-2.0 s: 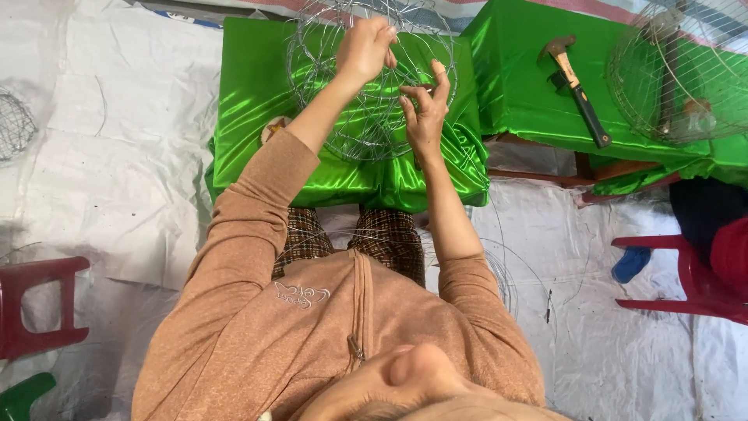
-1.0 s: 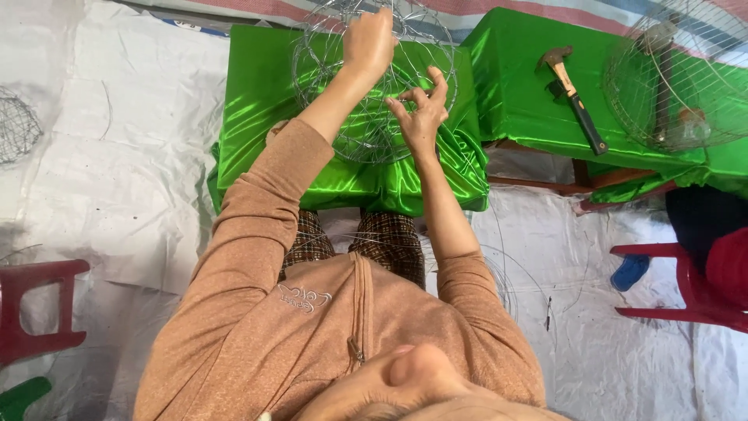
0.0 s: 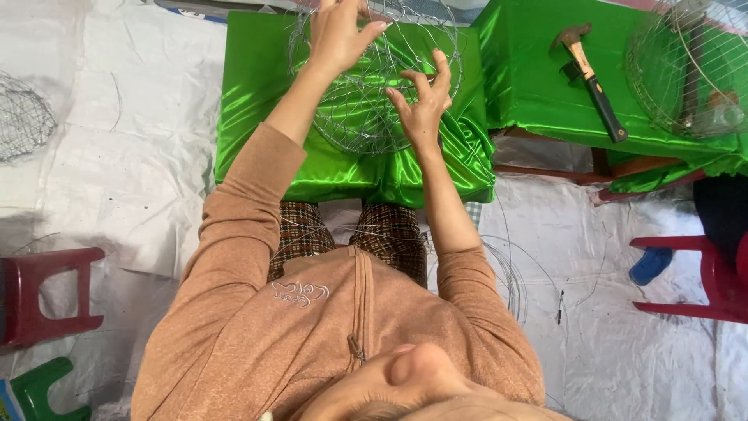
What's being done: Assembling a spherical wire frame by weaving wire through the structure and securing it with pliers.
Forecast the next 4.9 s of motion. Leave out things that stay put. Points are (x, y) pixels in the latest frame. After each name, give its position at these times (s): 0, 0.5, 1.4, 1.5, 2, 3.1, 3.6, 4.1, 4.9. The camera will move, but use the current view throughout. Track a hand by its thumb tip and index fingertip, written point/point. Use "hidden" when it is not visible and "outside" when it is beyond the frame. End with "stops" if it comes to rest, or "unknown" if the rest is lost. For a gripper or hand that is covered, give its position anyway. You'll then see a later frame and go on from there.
spherical wire frame: (375, 64) (369, 68) (374, 71) (373, 73) (376, 70) (344, 54) (341, 44) stops
long thin wire strand: hidden hidden hidden hidden hidden hidden hidden (352, 220) (322, 187)
left hand: (387, 25)/(369, 18) (359, 102)/(346, 86) (369, 102)/(338, 75) (379, 103)/(366, 74) (388, 93)/(381, 80) (336, 57)/(332, 58) (321, 126)/(315, 107) (335, 217)/(340, 214) (265, 166)/(267, 164)
right hand: (386, 87)/(400, 75) (404, 83)/(406, 72) (412, 148)/(414, 140) (399, 162)/(401, 154) (404, 151)/(408, 139) (428, 125)/(426, 117) (463, 142)/(466, 142) (470, 153)/(478, 141) (387, 199)/(384, 198)

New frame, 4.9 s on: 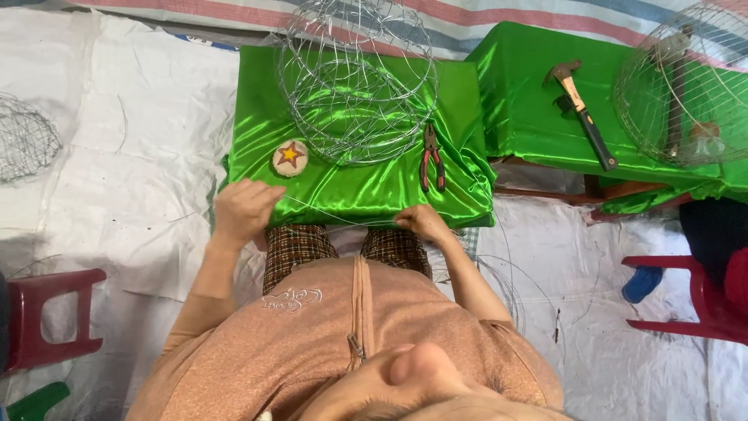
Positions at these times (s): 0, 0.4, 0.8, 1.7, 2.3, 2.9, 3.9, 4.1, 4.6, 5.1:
long thin wire strand: (333, 215) (292, 213) (353, 221) (309, 213) (302, 203) (299, 209) (340, 63) (345, 63) stops
left hand: (279, 197)/(280, 194) (213, 188)/(217, 187) (288, 250)/(290, 250) (180, 167)/(193, 157) (177, 166)/(193, 150) (191, 154)/(193, 140) (324, 88)/(330, 79) (336, 86)/(339, 79) stops
right hand: (396, 224)/(392, 224) (384, 233)/(380, 234) (423, 179)/(418, 174) (367, 228)/(359, 228) (374, 213)/(364, 212) (372, 222)/(363, 219) (359, 44)/(357, 27) (362, 40)/(355, 21) (367, 43)/(362, 16) (366, 41)/(366, 16)

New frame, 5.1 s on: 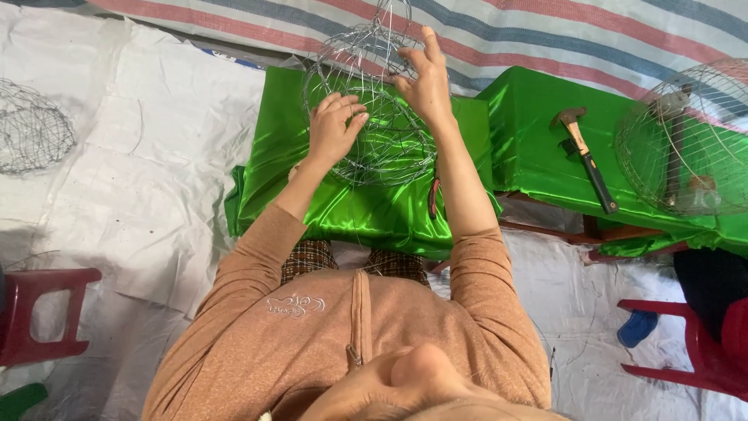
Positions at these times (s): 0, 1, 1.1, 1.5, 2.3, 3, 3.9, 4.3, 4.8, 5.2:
long thin wire strand: (376, 96) (319, 195) (321, 193) (320, 192) (381, 138) (379, 140) (382, 133) (379, 133) (335, 174) (334, 210)
left hand: (367, 116)/(365, 108) (227, 101)/(245, 104) (219, 103)/(242, 110) (201, 110)/(227, 118) (372, 152)/(366, 138) (379, 144)/(383, 140) (378, 130)/(382, 149) (363, 149)/(364, 137) (287, 147)/(304, 142) (293, 167)/(311, 161)
right hand: (395, 75)/(398, 53) (352, 232)/(342, 230) (348, 237)/(340, 233) (358, 233)/(348, 226) (396, 117)/(395, 118) (380, 116)/(388, 123) (380, 115)/(390, 127) (402, 108)/(398, 117) (367, 199)/(360, 196) (357, 231)/(348, 226)

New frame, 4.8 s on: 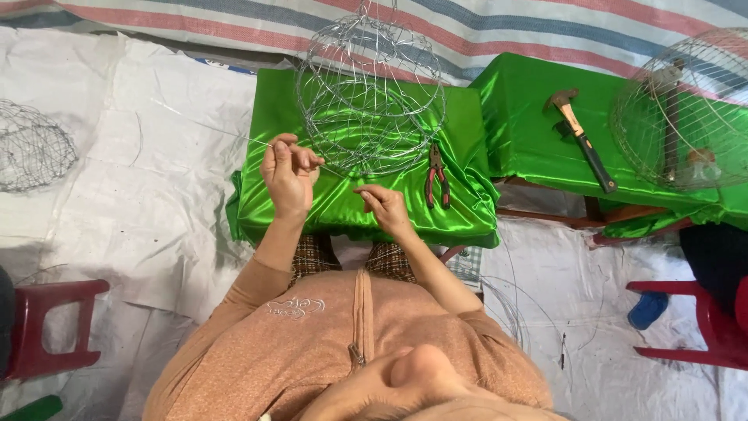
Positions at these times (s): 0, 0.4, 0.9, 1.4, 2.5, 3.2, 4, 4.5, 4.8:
long thin wire strand: (327, 168) (329, 204) (317, 198) (324, 192) (291, 200) (325, 166) (308, 188) (318, 198) (323, 199)
left hand: (277, 144)/(294, 137) (284, 163)/(303, 156) (269, 151)/(287, 154) (262, 131)/(279, 128) (209, 141)/(222, 142) (301, 133)/(325, 128) (215, 111)/(252, 112) (238, 120)/(280, 125) (266, 99)/(298, 137)
right hand: (362, 192)/(354, 190) (354, 225)/(345, 220) (360, 238)/(353, 232) (367, 244)/(357, 240) (356, 256)/(349, 255) (351, 230)/(339, 229) (356, 243)/(347, 240) (355, 245)/(345, 244) (365, 243)/(357, 241)

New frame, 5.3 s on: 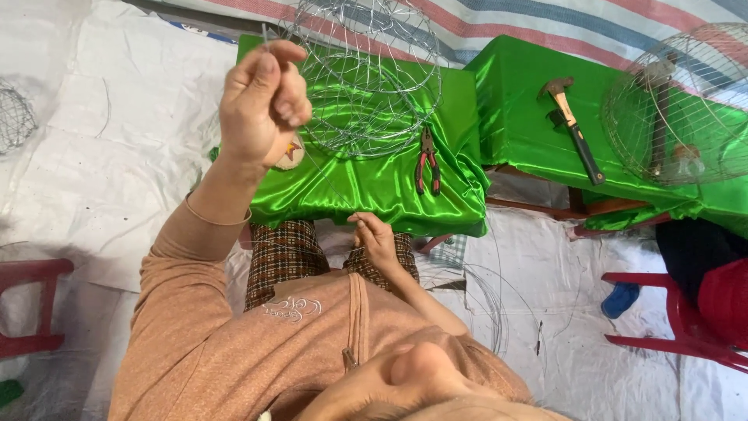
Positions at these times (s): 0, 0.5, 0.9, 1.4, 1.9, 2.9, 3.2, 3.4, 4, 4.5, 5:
long thin wire strand: (318, 164) (299, 174) (316, 135) (368, 150) (367, 148) (367, 161) (366, 164) (367, 158) (363, 157) (371, 151) (405, 140)
left hand: (270, 57)/(300, 57) (218, 51)/(250, 61) (255, 8)/(277, 29) (367, 103)/(371, 84) (381, 103)/(376, 93) (371, 145)/(365, 148) (367, 142)/(365, 149) stops
right hand: (357, 221)/(349, 218) (336, 232)/(327, 229) (352, 216)/(343, 211) (368, 173)/(361, 170) (365, 166)/(358, 163) (366, 163)/(360, 157) (366, 164)/(359, 163) (368, 156)/(359, 159) (363, 155)/(355, 159) (368, 150)/(364, 155) (376, 138)/(379, 137)

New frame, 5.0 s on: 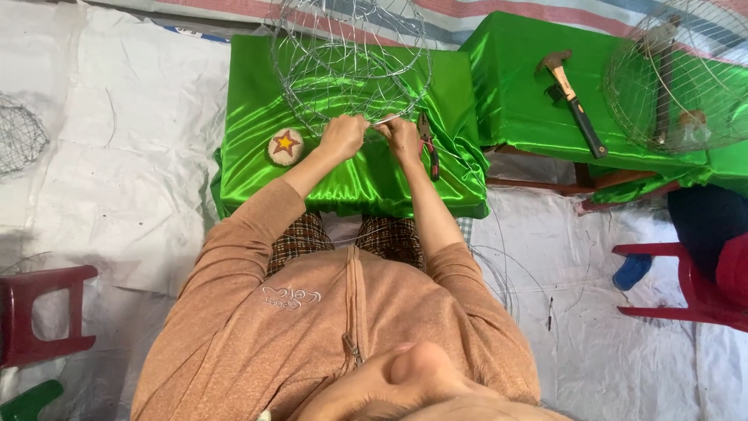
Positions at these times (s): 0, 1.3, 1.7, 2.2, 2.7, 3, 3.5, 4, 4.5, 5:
long thin wire strand: (403, 126) (397, 151) (377, 197) (369, 182) (362, 178) (362, 166) (369, 121) (365, 104) (385, 144) (366, 131)
left hand: (363, 128)/(361, 139) (368, 141)/(370, 147) (366, 211)/(364, 228) (364, 201)/(366, 205) (368, 211)/(367, 206) (369, 197)/(367, 193) (374, 154)/(377, 154) (355, 138)/(363, 142) (372, 131)/(363, 134) (366, 138)/(360, 123)
right hand: (374, 126)/(378, 126) (426, 159)/(427, 156) (391, 170)/(387, 166) (372, 129)/(367, 120) (361, 143)/(358, 127) (366, 146)/(366, 135) (367, 87)/(369, 77) (360, 65)/(362, 70) (375, 73)/(370, 81) (416, 90)/(399, 98)

